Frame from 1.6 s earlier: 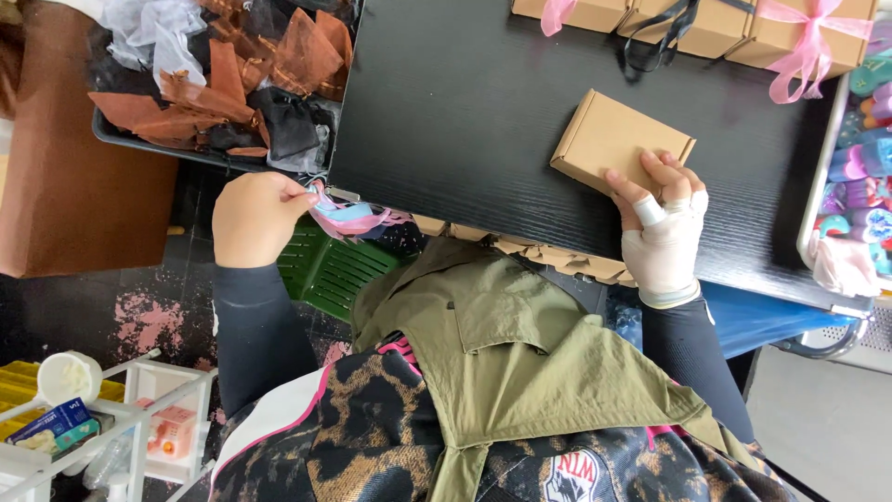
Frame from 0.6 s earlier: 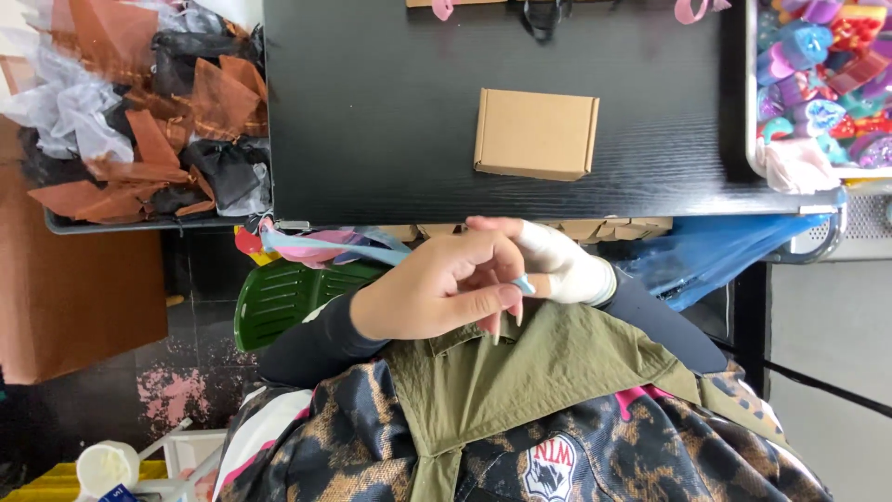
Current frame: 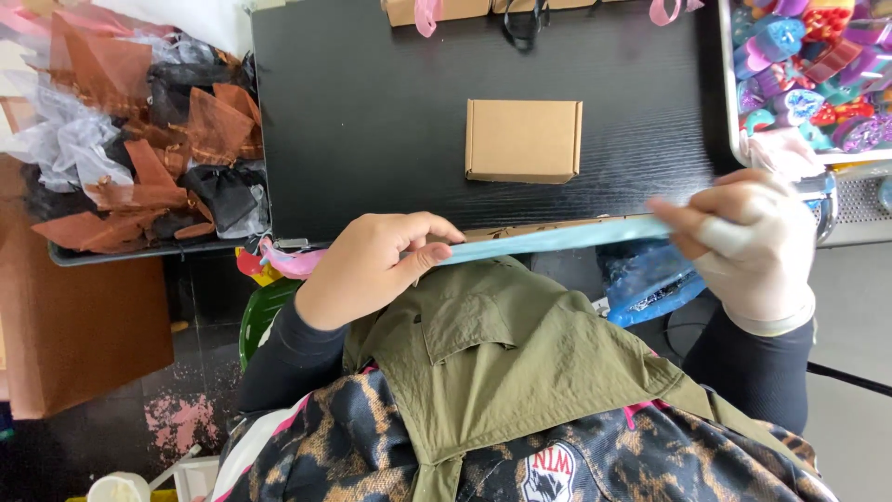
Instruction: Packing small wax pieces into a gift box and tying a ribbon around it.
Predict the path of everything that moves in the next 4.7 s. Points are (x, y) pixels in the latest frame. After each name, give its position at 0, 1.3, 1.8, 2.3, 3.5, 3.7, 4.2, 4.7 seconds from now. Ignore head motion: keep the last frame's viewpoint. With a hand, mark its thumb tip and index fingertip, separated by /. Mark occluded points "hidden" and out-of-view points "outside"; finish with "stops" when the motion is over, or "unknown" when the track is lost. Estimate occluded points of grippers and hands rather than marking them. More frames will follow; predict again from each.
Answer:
small brown cardboard gift box: (523, 139) (486, 173) (504, 242) (472, 220) (479, 214) (477, 204) stops
light blue satin ribbon: (551, 240) hidden hidden (568, 198) (523, 195) (515, 194) (531, 202) (532, 189)
left hand: (451, 252)/(455, 238) (446, 206)/(458, 228) (473, 204)/(492, 172) (447, 193)/(446, 157) (530, 193)/(578, 139) (520, 242)/(505, 104) (497, 270)/(502, 149) (498, 269)/(509, 150)
right hand: (660, 245)/(649, 218) (495, 236)/(548, 134) (565, 206)/(506, 199) (635, 172)/(621, 205) (487, 215)/(487, 212) (498, 193)/(489, 186) (566, 175)/(556, 190) (569, 160)/(578, 176)

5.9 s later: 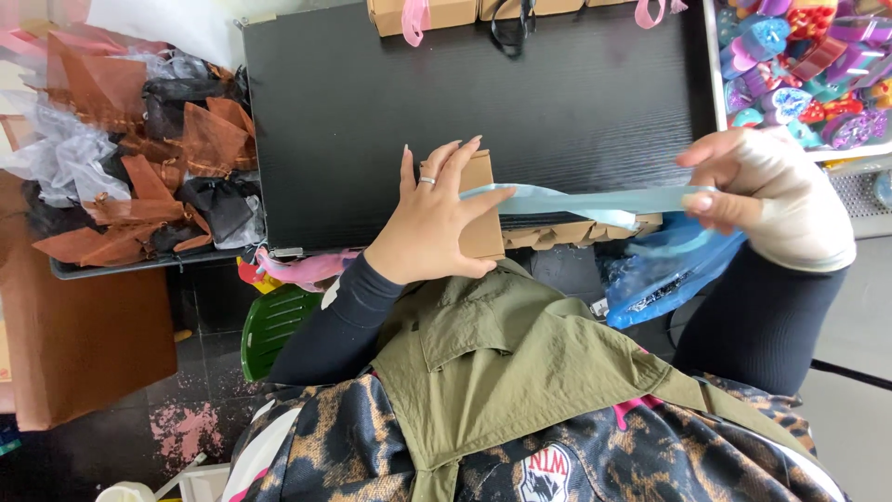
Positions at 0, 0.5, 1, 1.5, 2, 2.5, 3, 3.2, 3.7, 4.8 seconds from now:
small brown cardboard gift box: (464, 206) (481, 189) (487, 194) (481, 200) (519, 196) (522, 195) (530, 210) (536, 213) (544, 216) (514, 196)
light blue satin ribbon: (571, 202) (514, 183) (500, 220) (492, 193) (509, 196) (507, 200) (515, 215) (524, 218) (545, 223) (506, 211)
left hand: (490, 270)/(510, 193) (524, 200)/(526, 164) (507, 186)/(488, 123) (497, 180)/(472, 115) (496, 195)/(490, 151) (481, 193)/(498, 155) (485, 201)/(503, 159) (446, 187)/(470, 158) (453, 215)/(460, 221) (418, 183)/(457, 171)
right hand: (671, 210)/(663, 174) (415, 330)/(383, 325) (499, 161)/(517, 152) (523, 150)/(524, 173) (557, 166)/(576, 156) (564, 214)/(566, 242) (565, 234)/(574, 266) (582, 229)/(597, 265) (600, 221)/(618, 261) (562, 216)/(561, 239)

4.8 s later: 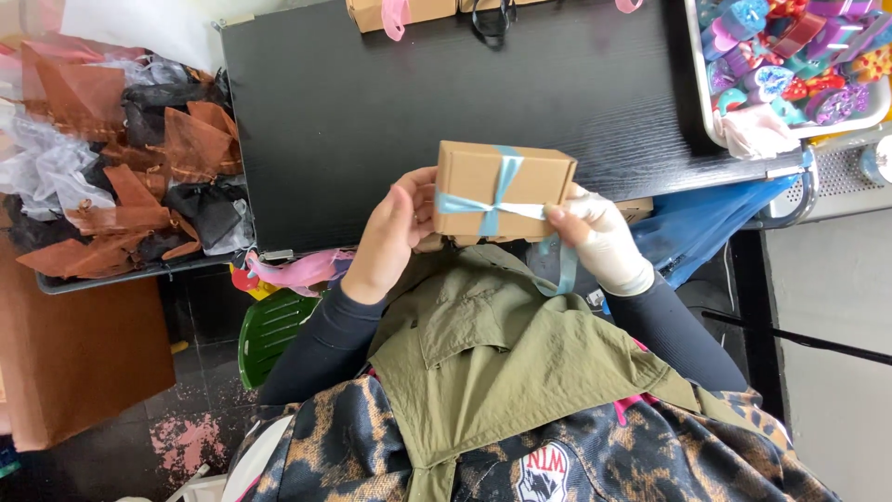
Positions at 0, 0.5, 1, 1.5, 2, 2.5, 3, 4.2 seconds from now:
small brown cardboard gift box: (502, 192) (480, 196) (478, 190) (476, 192) (475, 194) (479, 192) (481, 188) (498, 181)
light blue satin ribbon: (495, 208) (473, 212) (475, 187) (488, 182) (472, 181) (473, 176) (474, 187) (496, 158)
left hand: (404, 182)/(444, 169) (455, 211)/(435, 168) (463, 194)/(412, 137) (514, 260)/(515, 210) (376, 160)/(363, 122) (470, 194)/(455, 182) (471, 198)/(466, 187) (498, 180)/(491, 183)
right hand: (551, 211)/(551, 234) (531, 218)/(538, 224) (511, 181)/(523, 202) (527, 150)/(514, 191) (529, 151)/(513, 192) (531, 149)/(507, 183) (518, 190)/(493, 206) (496, 212)/(506, 174)

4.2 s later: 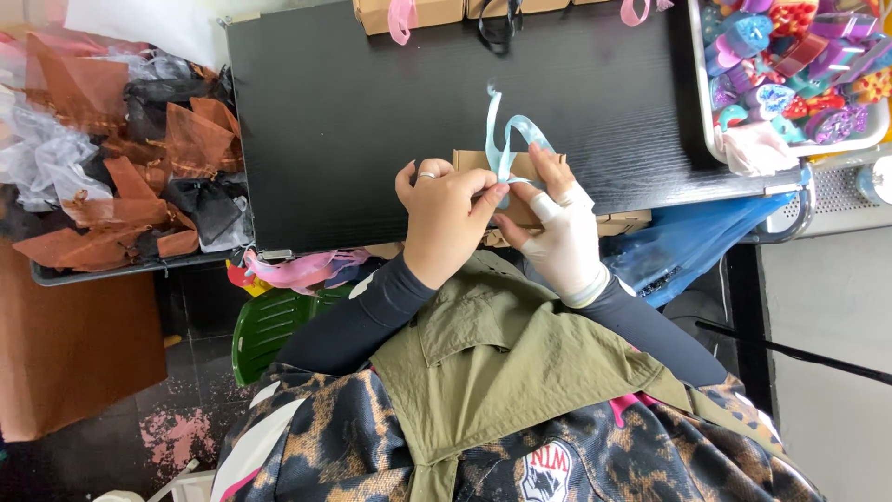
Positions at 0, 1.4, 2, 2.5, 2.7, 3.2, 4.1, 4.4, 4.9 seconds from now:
small brown cardboard gift box: (505, 187) (508, 176) (487, 175) (496, 181) stops
light blue satin ribbon: (503, 165) (501, 174) (484, 164) (490, 167) (488, 171) (479, 173) (483, 167) (483, 170) (494, 165)
left hand: (505, 186)/(497, 188) (520, 202)/(491, 148) (469, 189)/(440, 196) (442, 174)/(421, 192) (439, 172)/(416, 188) (473, 271)/(470, 260) (452, 186)/(439, 192) (449, 205)/(447, 216) (490, 170)/(506, 155)
right hand: (501, 217)/(513, 181) (549, 215)/(559, 192) (505, 160)/(521, 139) (524, 155)/(552, 164) (531, 180)/(503, 167) (525, 183)/(493, 171) (523, 184)/(494, 170) (526, 188)/(493, 172) (533, 192)/(494, 176)

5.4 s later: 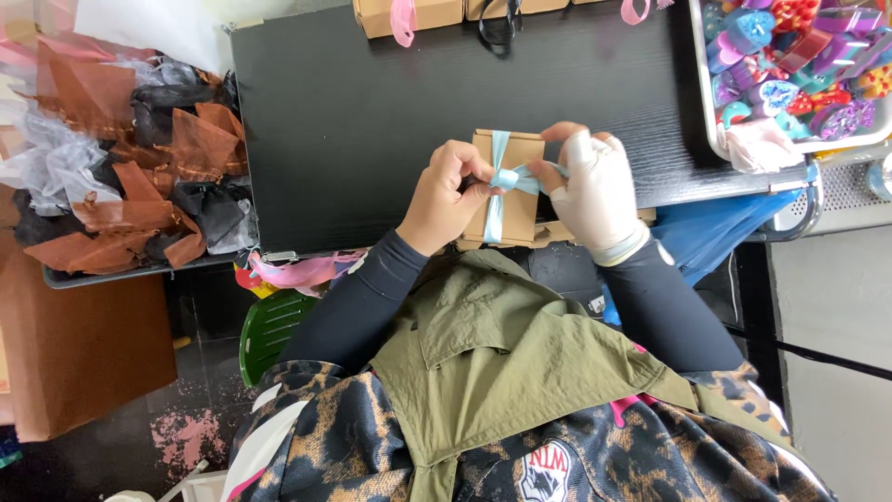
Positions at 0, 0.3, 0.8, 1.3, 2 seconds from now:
small brown cardboard gift box: (502, 188) (500, 192) (500, 192) (498, 209) (500, 208)
light blue satin ribbon: (505, 179) (510, 185) (497, 170) (497, 198) (499, 193)
left hand: (493, 182)/(479, 167) (499, 188)/(493, 165) (495, 177)/(497, 135) (496, 194)/(502, 186) (498, 197)/(472, 151)
right hand: (531, 162)/(551, 147) (559, 174)/(567, 198) (474, 217)/(490, 212) (516, 189)/(533, 187) (511, 184)/(530, 193)

